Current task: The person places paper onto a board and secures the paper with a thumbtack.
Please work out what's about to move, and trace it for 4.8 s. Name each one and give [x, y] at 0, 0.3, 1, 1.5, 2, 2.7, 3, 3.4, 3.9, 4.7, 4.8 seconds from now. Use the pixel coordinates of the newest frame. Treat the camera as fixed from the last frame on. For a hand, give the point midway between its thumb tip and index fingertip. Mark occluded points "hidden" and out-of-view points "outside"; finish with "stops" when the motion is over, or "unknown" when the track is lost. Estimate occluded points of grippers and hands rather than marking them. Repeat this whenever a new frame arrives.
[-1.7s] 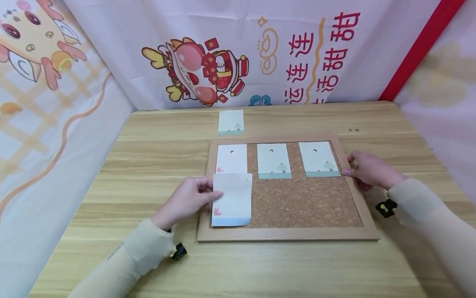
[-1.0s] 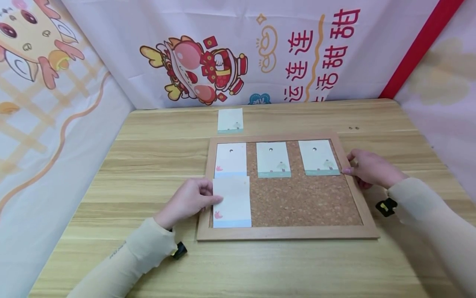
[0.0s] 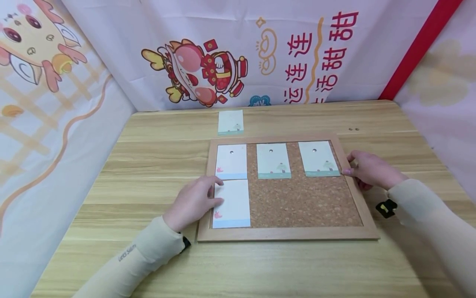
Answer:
metal thumbtack: [357, 129] [357, 129] [357, 129] [357, 131] [362, 136] [352, 131] [338, 135] [304, 151] [273, 176] [259, 199] [258, 194]
left hand: [219, 192] [224, 203] [222, 211] [221, 211] [220, 211] [221, 211] stops
right hand: [339, 169] [339, 168] [354, 131] [354, 132] [361, 134] [349, 134] [335, 139] [303, 156] [276, 179] [263, 205] [260, 197]

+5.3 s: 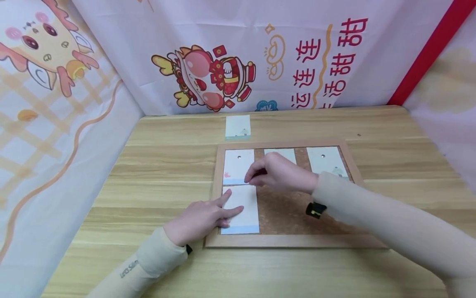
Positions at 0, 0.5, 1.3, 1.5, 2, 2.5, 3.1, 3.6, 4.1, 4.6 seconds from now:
metal thumbtack: [247, 182] [237, 195] stops
right hand: [245, 184] [235, 193] [234, 194] [234, 194] [232, 194] [229, 187] [238, 185] [302, 138] [350, 150] [346, 163]

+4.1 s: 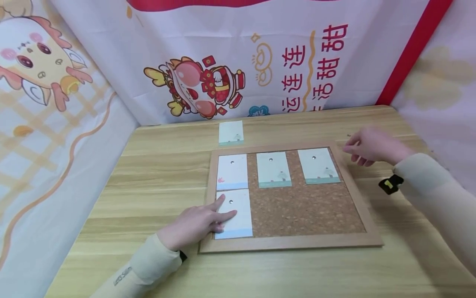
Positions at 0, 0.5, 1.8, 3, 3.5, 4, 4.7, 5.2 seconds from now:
pale green note paper: [231, 133] [231, 133] [231, 133] [234, 135] [232, 122] [238, 128] [262, 170] [286, 207]
left hand: [228, 219] [228, 220] [212, 133] [222, 132] [220, 122] [224, 130] [243, 172] [261, 203]
right hand: [338, 151] [335, 163] [342, 168] stops

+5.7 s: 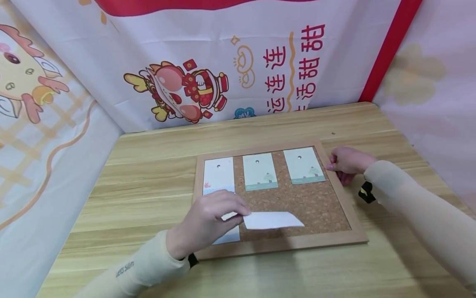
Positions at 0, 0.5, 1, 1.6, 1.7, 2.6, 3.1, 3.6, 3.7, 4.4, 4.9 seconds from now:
pale green note paper: [272, 220] [265, 205] [268, 213] [269, 207] [269, 209] [268, 212] [267, 213] [266, 213] stops
left hand: [244, 215] [245, 204] [249, 209] [250, 209] [250, 210] [245, 216] [247, 216] [251, 221] stops

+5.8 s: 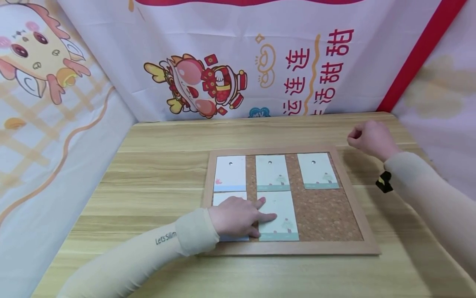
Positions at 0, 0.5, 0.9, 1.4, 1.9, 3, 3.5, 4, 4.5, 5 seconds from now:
metal thumbtack: [349, 138] [332, 150] [313, 164] [291, 193] [286, 219] [287, 193] [282, 188] [275, 201] stops
left hand: [265, 226] [266, 227] [266, 227] [268, 235] stops
right hand: [345, 141] [329, 153] [311, 171] [296, 197] [288, 228] [287, 195] [281, 189] [273, 200] stops

